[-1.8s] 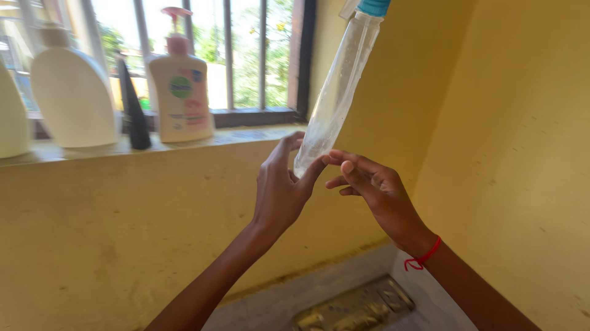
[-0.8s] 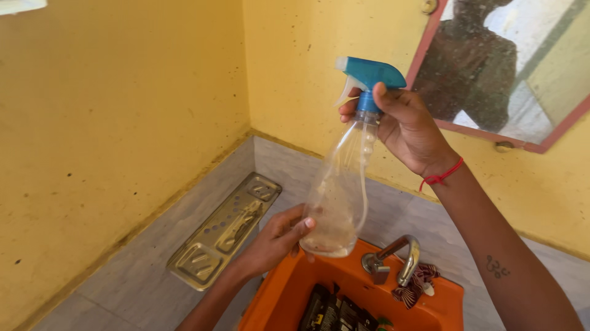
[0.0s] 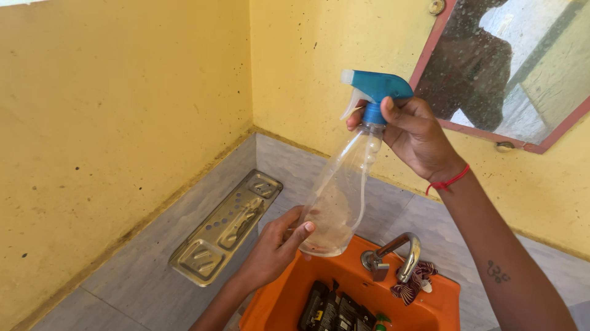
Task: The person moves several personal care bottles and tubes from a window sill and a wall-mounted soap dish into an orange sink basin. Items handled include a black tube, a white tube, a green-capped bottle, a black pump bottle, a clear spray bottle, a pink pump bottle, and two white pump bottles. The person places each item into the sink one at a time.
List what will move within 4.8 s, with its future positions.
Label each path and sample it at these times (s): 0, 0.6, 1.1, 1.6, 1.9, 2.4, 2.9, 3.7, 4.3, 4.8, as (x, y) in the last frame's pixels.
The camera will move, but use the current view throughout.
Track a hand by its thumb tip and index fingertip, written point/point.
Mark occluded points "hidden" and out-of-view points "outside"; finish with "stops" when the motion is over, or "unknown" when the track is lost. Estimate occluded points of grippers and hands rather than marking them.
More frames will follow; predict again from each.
clear spray bottle with blue trigger: (347, 177) (346, 175) (344, 174) (341, 181) (341, 186) (338, 201) (348, 212) (326, 257) (335, 300) (333, 312)
left hand: (312, 222)/(320, 215) (313, 223)/(319, 212) (310, 220)/(317, 210) (311, 225)/(316, 216) (313, 229)/(319, 220) (311, 238)/(316, 227) (327, 259)/(323, 233) (315, 299)/(308, 287) (322, 327)/(314, 324) outside/(314, 319)
right hand: (387, 100)/(359, 105) (382, 109)/(365, 110) (371, 128)/(362, 105) (362, 143)/(359, 123) (360, 149)/(354, 120) (354, 156)/(352, 142) (361, 169)/(371, 180) (319, 282)/(321, 266) (322, 321)/(326, 319) (325, 326)/(331, 312)

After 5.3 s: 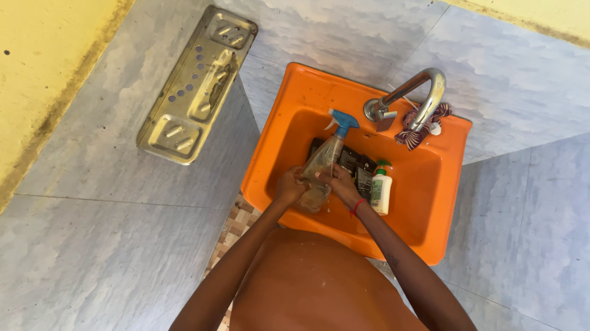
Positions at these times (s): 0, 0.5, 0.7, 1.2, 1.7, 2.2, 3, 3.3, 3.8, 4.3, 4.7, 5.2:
left hand: (310, 186)/(303, 168) (310, 180)/(299, 162) (307, 169)/(295, 153) (284, 128)/(273, 112) (174, 105)/(159, 77) outside unknown
right hand: (317, 174)/(322, 166) (332, 169)/(334, 162) (347, 160)/(353, 157) (325, 111)/(323, 115) (253, 66)/(247, 68) outside unknown

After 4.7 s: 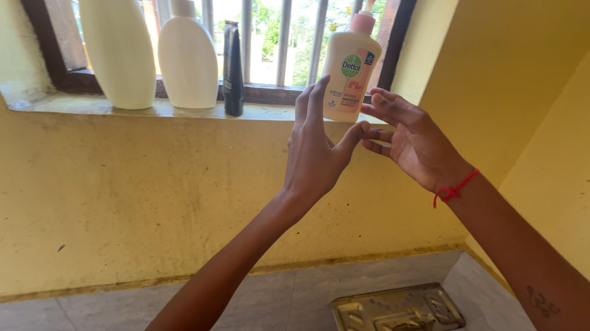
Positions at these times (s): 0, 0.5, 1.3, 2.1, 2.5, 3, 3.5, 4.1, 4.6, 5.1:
pink Dettol pump bottle: (349, 73) (421, 109) (562, 254) outside outside outside outside outside outside outside
left hand: (365, 125)/(323, 72) (409, 151)/(382, 96) (530, 264)/(512, 230) outside outside outside outside outside outside outside
right hand: (380, 97)/(365, 92) (439, 123)/(422, 115) outside/(560, 264) outside outside outside outside outside outside outside

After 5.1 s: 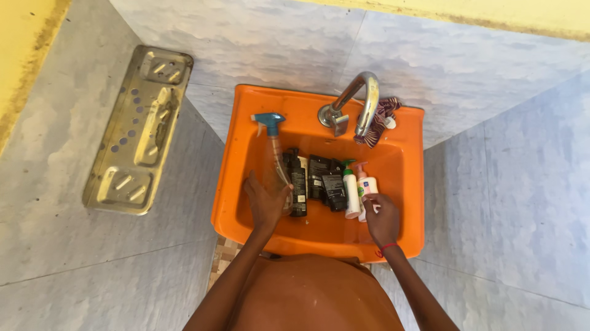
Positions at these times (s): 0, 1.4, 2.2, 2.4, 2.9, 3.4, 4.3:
clear spray bottle with blue trigger: (276, 165) (227, 198) stops
right hand: (364, 198)/(366, 197) outside unknown

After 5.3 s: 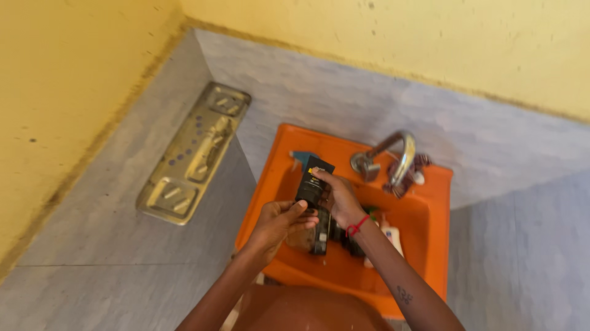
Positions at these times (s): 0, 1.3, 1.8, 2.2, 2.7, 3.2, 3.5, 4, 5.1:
black tube with yellow label: (313, 182) (307, 194) (306, 199) (306, 198) (306, 200) (309, 204) (303, 206) (311, 203) (327, 222)
left hand: (303, 200)/(310, 209) (306, 221)/(313, 215) (308, 225)/(312, 216) (308, 226)/(312, 219) (308, 228)/(312, 221) (307, 230)/(311, 223) (295, 220)/(302, 224) (295, 225)/(302, 231) (291, 239)/(298, 240)
right hand: (318, 169)/(312, 173) (310, 180)/(308, 186) (308, 187)/(308, 192) (311, 185)/(305, 188) (311, 189)/(308, 193) (314, 191)/(308, 197) (311, 194)/(307, 199) (312, 202)/(311, 202) (329, 223)/(329, 222)

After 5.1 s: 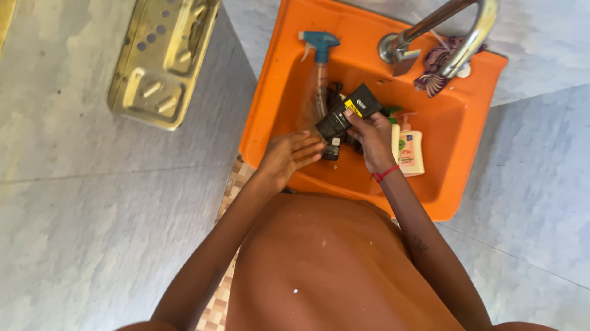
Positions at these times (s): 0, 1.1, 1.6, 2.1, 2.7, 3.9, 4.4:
black tube with yellow label: (348, 112) (352, 129) (352, 129) (352, 129) hidden hidden hidden
left hand: (302, 133)/(310, 134) (297, 118)/(305, 122) (220, 92)/(235, 96) outside unknown
right hand: (349, 114)/(350, 113) (370, 107)/(369, 108) (327, 68)/(328, 70) outside unknown

